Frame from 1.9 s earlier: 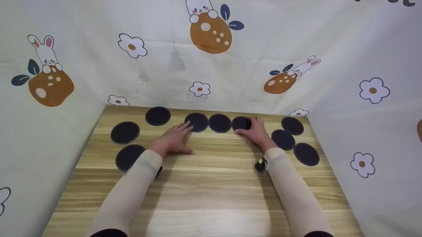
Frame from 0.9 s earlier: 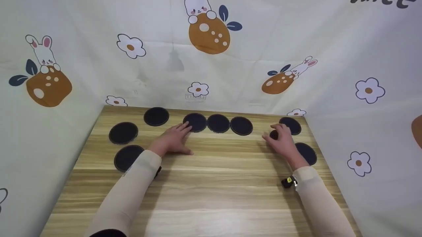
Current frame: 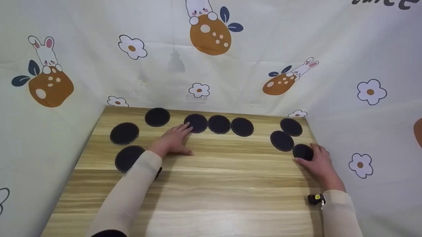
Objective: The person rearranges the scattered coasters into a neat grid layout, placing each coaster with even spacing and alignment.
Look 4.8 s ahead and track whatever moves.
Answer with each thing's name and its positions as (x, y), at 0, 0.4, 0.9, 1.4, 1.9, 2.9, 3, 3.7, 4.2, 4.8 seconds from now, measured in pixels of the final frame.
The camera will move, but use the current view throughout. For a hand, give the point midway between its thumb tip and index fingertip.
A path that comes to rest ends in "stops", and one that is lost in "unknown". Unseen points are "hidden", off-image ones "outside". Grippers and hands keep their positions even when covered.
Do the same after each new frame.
round black coaster: (305, 154) (305, 155) (306, 155) (305, 155) (306, 154) (289, 145) (284, 145) (265, 145) (252, 147) (243, 146)
right hand: (301, 153) (303, 156) (302, 157) (303, 158) (304, 157) (286, 148) (282, 149) (262, 149) (250, 150) (241, 150)

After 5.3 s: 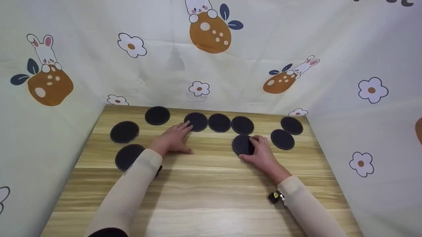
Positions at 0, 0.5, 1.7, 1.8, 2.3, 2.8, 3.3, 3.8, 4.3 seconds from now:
right hand: (242, 149) (243, 149) (243, 148) (243, 148) (262, 139) (279, 137) (279, 139) stops

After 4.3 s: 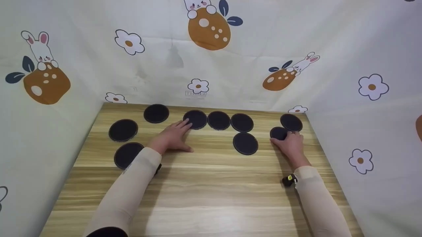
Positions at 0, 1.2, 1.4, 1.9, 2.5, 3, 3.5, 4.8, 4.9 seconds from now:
round black coaster: (282, 136) (273, 133) (268, 132) (255, 133) (240, 136) (229, 138) (223, 139) (218, 142) (218, 142)
right hand: (277, 138) (268, 136) (265, 135) (252, 135) (237, 138) (226, 140) (220, 142) (215, 144) (214, 144)

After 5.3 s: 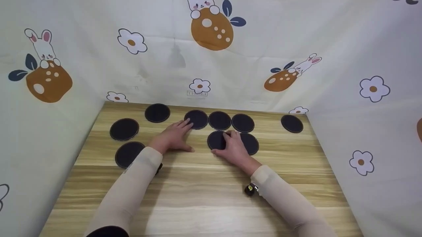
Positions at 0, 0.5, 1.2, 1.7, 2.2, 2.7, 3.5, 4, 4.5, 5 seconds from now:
right hand: (215, 144) (215, 144) (216, 144) (218, 141) (244, 135) stops

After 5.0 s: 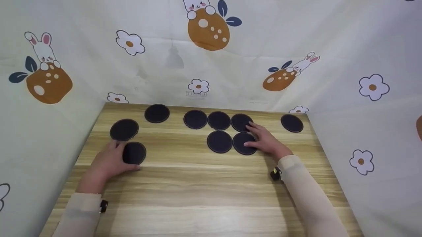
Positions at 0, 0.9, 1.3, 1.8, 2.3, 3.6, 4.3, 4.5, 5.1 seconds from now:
round black coaster: (131, 155) (133, 154) (139, 151) (159, 145) (177, 141) (194, 137) stops
left hand: (132, 155) (132, 156) (135, 153) (156, 147) (174, 144) (192, 139) stops

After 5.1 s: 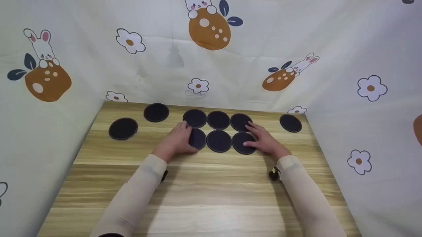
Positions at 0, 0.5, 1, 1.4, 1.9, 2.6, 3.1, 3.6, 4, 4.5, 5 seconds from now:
round black coaster: (123, 128) (123, 128) (123, 128) (123, 128) (123, 128) (124, 128) (124, 129) (131, 129) (145, 130) (169, 138) (182, 148)
left hand: (192, 141) (192, 141) (192, 141) (185, 135) (147, 124) (122, 129) (123, 131) (129, 131) (144, 133) (166, 140) (179, 149)

